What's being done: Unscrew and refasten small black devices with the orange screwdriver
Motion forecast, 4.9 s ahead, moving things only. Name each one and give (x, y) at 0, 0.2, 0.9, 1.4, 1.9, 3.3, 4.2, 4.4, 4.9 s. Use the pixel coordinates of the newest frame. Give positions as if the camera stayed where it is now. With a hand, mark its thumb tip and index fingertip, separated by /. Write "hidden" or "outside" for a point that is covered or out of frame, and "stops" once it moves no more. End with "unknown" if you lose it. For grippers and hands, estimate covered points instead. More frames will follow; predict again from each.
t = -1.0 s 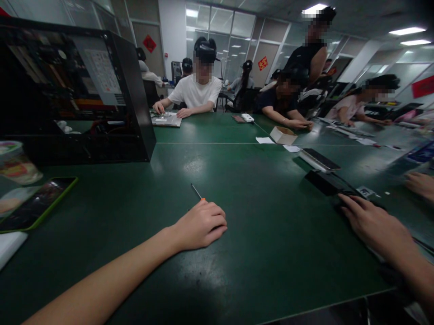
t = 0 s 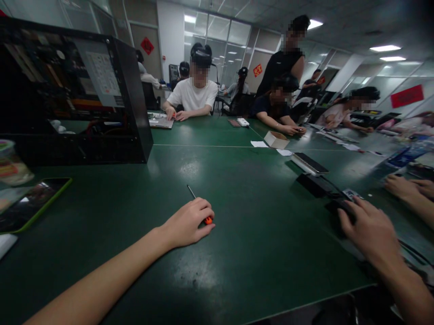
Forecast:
orange and black screwdriver: (201, 208) (197, 208) (191, 192) (202, 196) (213, 181) (228, 206) (242, 191) (238, 209) (235, 206)
small black device with green circuit board: (314, 185) (313, 185) (211, 206) (205, 210) (207, 209) (198, 196) (192, 192) (190, 191) (189, 188)
flat black device cover: (315, 181) (314, 181) (211, 204) (205, 207) (207, 206) (199, 195) (194, 191) (191, 190) (190, 187)
left hand: (213, 227)/(214, 222) (210, 219)/(208, 220) (195, 206)/(191, 183) (202, 223)/(197, 187) (203, 209)/(204, 195) (213, 212)/(206, 194) (205, 202)/(196, 190) stops
right hand: (340, 207)/(339, 197) (319, 183)/(327, 181) (215, 216)/(216, 202) (207, 201)/(200, 195) (227, 178)/(224, 181) (230, 179)/(227, 194) (248, 183)/(253, 181) (241, 214)/(244, 217) (241, 217)/(243, 219)

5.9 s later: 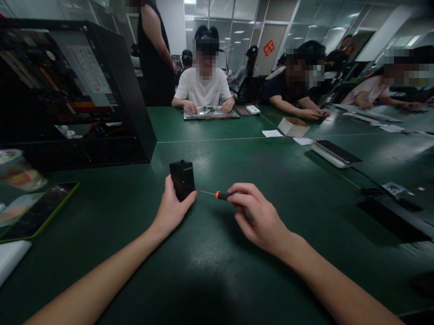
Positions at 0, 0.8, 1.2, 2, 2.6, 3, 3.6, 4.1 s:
orange and black screwdriver: (225, 196) (230, 198) (229, 196) (234, 194) (234, 196) (233, 195) (231, 200) (229, 204)
right hand: (238, 210)/(225, 204) (234, 211)/(224, 200) (235, 209)/(228, 199) (239, 202)/(235, 191) (240, 200)/(237, 184) (239, 197)/(244, 172) (233, 211)/(228, 197) (237, 217)/(228, 211)

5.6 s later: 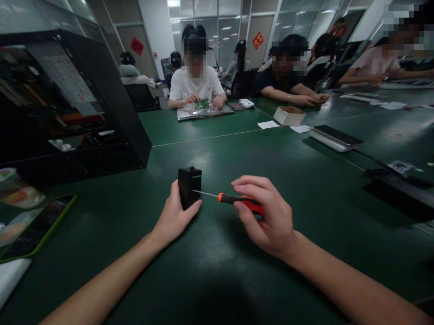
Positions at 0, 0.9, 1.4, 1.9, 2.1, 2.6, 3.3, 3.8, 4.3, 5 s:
orange and black screwdriver: (230, 200) (228, 196) (227, 199) (238, 201) (242, 202) (237, 201) (230, 198) (238, 194) (257, 197) (251, 194)
small black device with green circuit board: (189, 188) (188, 189) (186, 194) (189, 196) (192, 194) (192, 195) (193, 197) (205, 204) (206, 209) (200, 219)
flat black device cover: (195, 188) (193, 189) (188, 193) (194, 196) (196, 195) (196, 196) (196, 196) (207, 200) (207, 206) (201, 216)
left hand: (200, 200)/(190, 181) (200, 198)/(190, 181) (198, 202)/(189, 187) (202, 205)/(190, 188) (204, 205)/(191, 185) (203, 206)/(191, 185) (198, 203)/(186, 178) (208, 220)/(200, 187) (211, 217)/(213, 197) (210, 223)/(209, 206)
right hand: (237, 207)/(233, 192) (236, 206)/(229, 196) (238, 209)/(232, 202) (249, 207)/(248, 204) (249, 210)/(248, 207) (240, 212)/(243, 198) (234, 207)/(229, 200) (239, 194)/(237, 191) (260, 179)/(264, 194) (254, 170)/(260, 189)

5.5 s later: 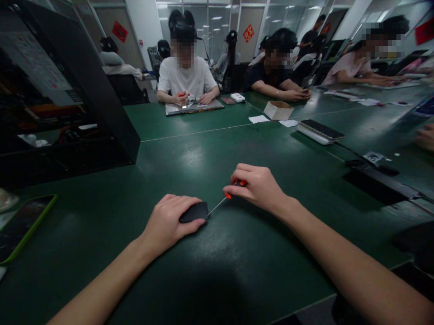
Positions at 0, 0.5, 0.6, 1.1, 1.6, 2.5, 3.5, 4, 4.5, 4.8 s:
orange and black screwdriver: (231, 192) (222, 200) (224, 195) (222, 193) (216, 196) (217, 198) (215, 199) (234, 177) (220, 186) (223, 186)
small black device with green circuit board: (192, 214) (192, 212) (193, 212) (190, 208) (195, 209) (199, 215) (199, 216) (200, 214) (201, 218) (200, 219)
flat black device cover: (193, 211) (193, 210) (193, 209) (191, 205) (195, 206) (199, 212) (199, 212) (200, 210) (198, 207) (181, 192)
left hand: (203, 218)/(201, 204) (203, 215)/(200, 201) (203, 215)/(201, 200) (198, 212)/(196, 198) (200, 214)/(199, 196) (203, 225)/(202, 205) (201, 226)/(201, 205) (204, 223)/(202, 204) (199, 215)/(202, 201) (181, 189)/(183, 200)
right hand: (222, 188)/(232, 187) (214, 191)/(228, 199) (215, 187)/(229, 196) (217, 184)/(229, 195) (214, 185)/(227, 201) (215, 193)/(225, 200) (212, 200)/(216, 207) (230, 182)/(235, 185) (220, 191)/(217, 190) (213, 205)/(209, 202)

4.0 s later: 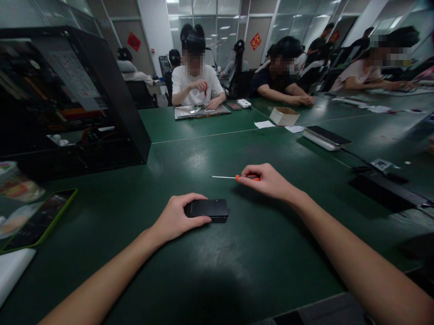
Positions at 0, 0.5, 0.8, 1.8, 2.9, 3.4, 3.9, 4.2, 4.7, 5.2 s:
orange and black screwdriver: (239, 178) (227, 186) stops
small black device with green circuit board: (207, 211) (207, 215) (207, 215) (272, 146) (326, 158) stops
flat black device cover: (207, 208) (205, 205) (189, 190) (193, 198) (205, 210) (317, 142) (319, 145) (322, 150) (320, 152) (319, 152)
left hand: (210, 219)/(208, 202) (206, 211)/(209, 199) (190, 187)/(191, 198) (193, 195)/(193, 192) (203, 208)/(211, 209) (202, 204)/(209, 203) (202, 205)/(209, 205) (202, 206)/(210, 207) (203, 209)/(212, 211) (204, 209)/(211, 211)
right hand: (236, 182)/(240, 186) (226, 191)/(223, 190) (220, 203)/(215, 200) (270, 153)/(273, 140) (213, 218)/(195, 201) (323, 140)/(318, 136) (323, 151)/(323, 148) (324, 152)/(323, 149) (320, 152)/(322, 151) (312, 156)/(318, 149)

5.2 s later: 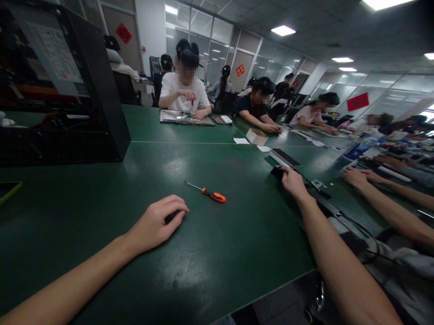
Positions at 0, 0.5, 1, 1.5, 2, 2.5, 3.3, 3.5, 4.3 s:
orange and black screwdriver: (207, 192) (207, 192) (207, 192) (207, 192) (207, 192) (209, 186) (201, 198) (200, 199) (204, 198)
small black device: (319, 202) (319, 202) (321, 200) (244, 198) (185, 209) (187, 209) (190, 210) (189, 210) (205, 228)
left hand: (183, 212)/(190, 215) (182, 212)/(188, 215) (181, 212)/(188, 215) (182, 211)/(187, 198) (187, 214)/(189, 203) (176, 218)/(183, 198) (169, 215)/(184, 197) (172, 214)/(185, 200) (196, 222)/(201, 204)
right hand: (276, 173)/(280, 169) (271, 177)/(279, 168) (308, 194)/(316, 193) (245, 206)/(251, 202) (208, 199)/(209, 186) (206, 194)/(205, 193) (198, 207)/(197, 206) (198, 207)/(198, 206) (191, 211)/(195, 212)

